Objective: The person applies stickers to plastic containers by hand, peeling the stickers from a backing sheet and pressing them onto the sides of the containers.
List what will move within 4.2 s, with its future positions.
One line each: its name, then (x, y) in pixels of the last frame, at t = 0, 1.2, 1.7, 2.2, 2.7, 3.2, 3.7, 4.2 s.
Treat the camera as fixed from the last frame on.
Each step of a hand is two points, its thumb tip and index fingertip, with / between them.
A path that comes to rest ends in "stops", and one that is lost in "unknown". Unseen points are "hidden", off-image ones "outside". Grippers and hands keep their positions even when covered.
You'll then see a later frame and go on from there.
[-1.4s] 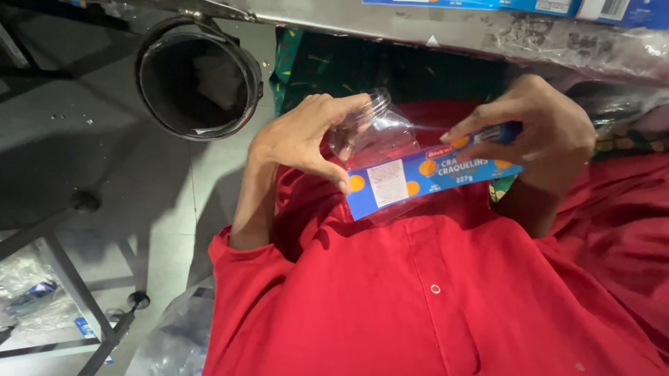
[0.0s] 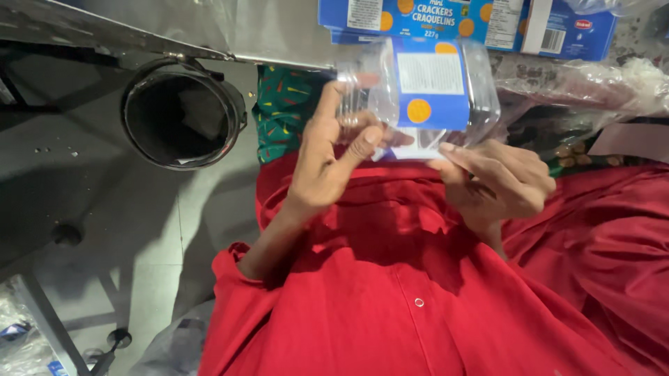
blue cracker label: hidden hidden outside outside (418, 105) (404, 141) (404, 146) (405, 148)
left hand: (378, 129)/(370, 84) (334, 80)/outside (399, 118)/(407, 104) (409, 107)/(383, 24) (422, 149)/(418, 128) (410, 152)/(421, 142) (420, 158)/(424, 152) (417, 155)/(421, 147)
right hand: (425, 157)/(450, 145) (422, 74)/(450, 47) (436, 3)/outside outside (436, 103)/(458, 78) (424, 139)/(424, 128) (418, 139)/(431, 139) (412, 137)/(430, 127)

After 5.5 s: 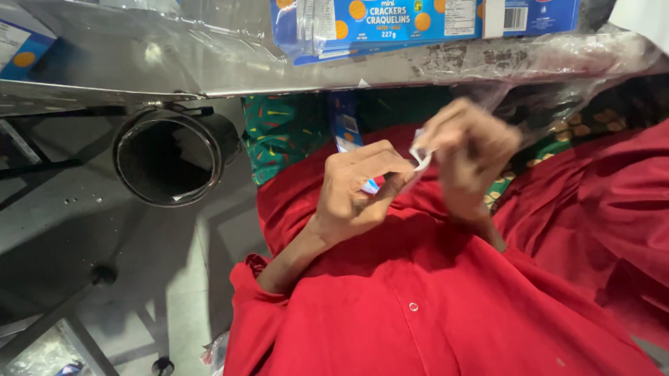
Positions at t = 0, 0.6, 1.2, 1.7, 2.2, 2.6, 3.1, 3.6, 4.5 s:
clear plastic jar: (256, 24) (256, 24) (256, 24) (256, 24) (256, 24) (256, 24) outside (371, 200) (362, 185)
blue cracker label: (382, 175) (236, 149) (378, 186) (380, 199) (381, 188) (437, 261) (434, 80) (473, 95) (396, 186)
left hand: (403, 174)/(407, 172) (69, 154)/(79, 147) (394, 170)/(392, 163) (395, 181)/(402, 170) (393, 181)/(391, 166) (524, 200)/(521, 179) (305, 46)/outside (367, 180)/(353, 121) (338, 231)/(330, 165)
right hand: (435, 138)/(433, 144) (404, 163)/(403, 141) (417, 134)/(440, 129) (426, 147)/(417, 150) (572, 119)/(564, 108) (383, 172)/(405, 118) (461, 88)/(455, 96) (497, 85)/(492, 95) (414, 170)/(401, 155)

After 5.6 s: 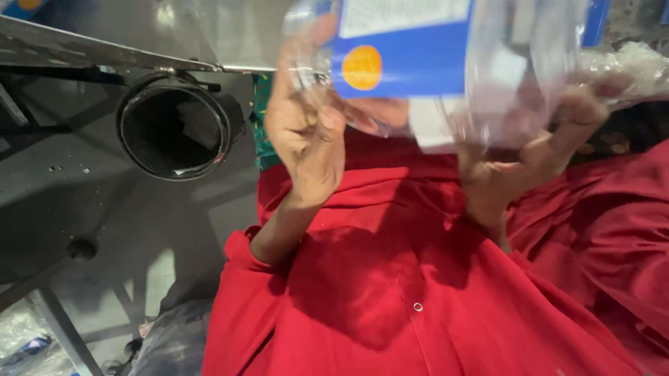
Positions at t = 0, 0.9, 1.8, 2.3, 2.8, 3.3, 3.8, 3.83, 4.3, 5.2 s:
clear plastic jar: (439, 68) (415, 88) hidden hidden hidden hidden hidden hidden hidden hidden
blue cracker label: (402, 44) (422, 74) hidden hidden hidden hidden hidden hidden hidden hidden
blue cracker label: hidden hidden (443, 107) (316, 97) (404, 149) (398, 163) (399, 168) (400, 171) (399, 172) (323, 192)
left hand: (338, 111)/(313, 28) (383, 131)/(361, 86) (313, 87)/(321, 67) (331, 101)/(351, 91) (427, 170)/(425, 152) (415, 166)/(420, 159) (418, 173)/(430, 161) (422, 174)/(431, 164) (419, 174)/(431, 163) (218, 118)/(231, 132)
right hand: (446, 116)/(471, 102) (440, 125)/(449, 117) (468, 103)/(485, 89) (405, 158)/(400, 161) (436, 131)/(458, 123) (441, 138)/(439, 141) (447, 148)/(446, 148) (472, 142)/(461, 144) (419, 155)/(429, 151) (456, 147)/(472, 124)

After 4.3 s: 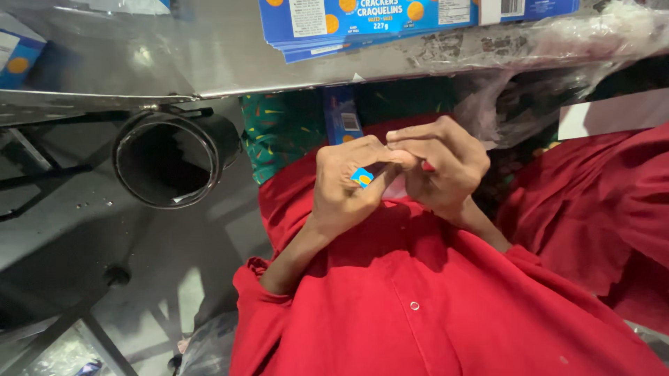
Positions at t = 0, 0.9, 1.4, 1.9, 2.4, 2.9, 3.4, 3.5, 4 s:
blue cracker label: (374, 169) (302, 201) (378, 173) (378, 181) (376, 160) (512, 178) (517, 92) (527, 89) (429, 163)
clear plastic jar: hidden hidden hidden hidden hidden hidden hidden outside (367, 173)
left hand: (396, 168)/(405, 156) (188, 145)/(204, 156) (387, 154)/(384, 146) (384, 167)/(386, 158) (390, 141)/(383, 106) (639, 71)/(615, 68) outside outside (349, 159)/(341, 144)
right hand: (389, 151)/(401, 144) (430, 135)/(442, 110) (411, 118)/(435, 108) (523, 79)/(505, 100) (528, 77)/(542, 51) (507, 97)/(513, 100) (543, 90)/(523, 109) (548, 82)/(528, 109) (446, 142)/(443, 123)

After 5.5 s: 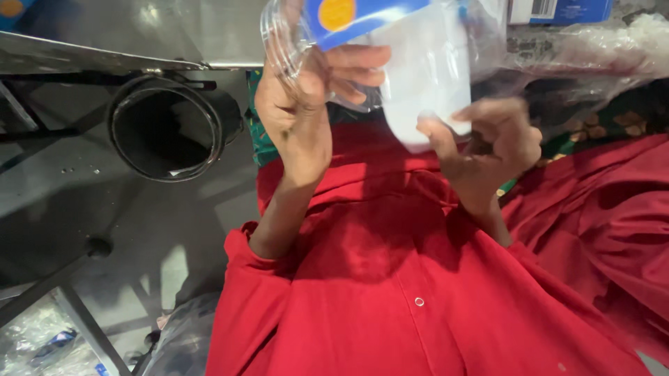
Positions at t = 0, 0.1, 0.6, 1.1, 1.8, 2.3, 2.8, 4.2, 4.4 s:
blue cracker label: (387, 37) (402, 39) (420, 54) (391, 80) hidden hidden hidden hidden hidden
clear plastic jar: (382, 47) (376, 39) (409, 67) (371, 74) (271, 25) outside stops
blue cracker label: hidden hidden hidden hidden (388, 104) (390, 135) (387, 147) (336, 182) (393, 177)
left hand: (306, 89)/(298, 5) (327, 86)/(299, 10) (374, 110)/(349, 47) (339, 91)/(312, 23) (348, 105)/(369, 109) (412, 150)/(409, 140) (415, 151)/(420, 144) (279, 144)/(292, 147) (408, 156)/(401, 145)
right hand: (427, 119)/(473, 110) (422, 140)/(456, 124) (441, 106)/(452, 99) (497, 45)/outside (399, 149)/(406, 151) (439, 120)/(466, 98) (422, 134)/(428, 126) (446, 134)/(464, 106) (426, 138)/(460, 116)

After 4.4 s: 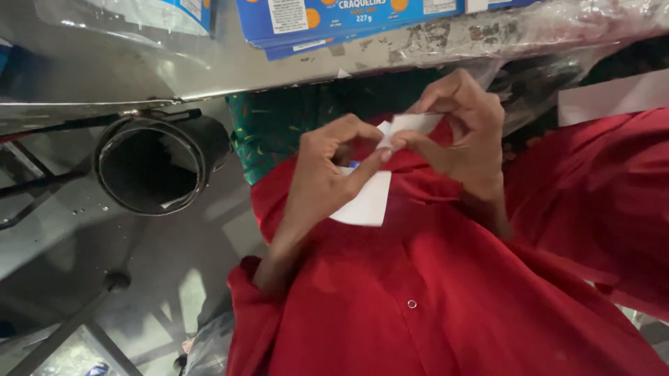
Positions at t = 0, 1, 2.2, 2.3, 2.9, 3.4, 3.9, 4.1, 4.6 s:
blue cracker label: (371, 178) (383, 175) (426, 250) (450, 278) (572, 76) (568, 65) (443, 159) (415, 174) (397, 174)
clear plastic jar: hidden hidden hidden hidden hidden (446, 61) (369, 168) (368, 169) (367, 179)
left hand: (382, 155)/(374, 146) (387, 154)/(391, 143) (532, 181)/(531, 178) (584, 193)/(579, 191) unknown
right hand: (397, 134)/(427, 109) (452, 127)/(464, 122) (567, 85)/(564, 77) (568, 85)/(564, 79) (571, 74)/(545, 75) (589, 66)/(566, 65) (467, 128)/(468, 102) (439, 151)/(430, 127) (415, 149)/(401, 131)

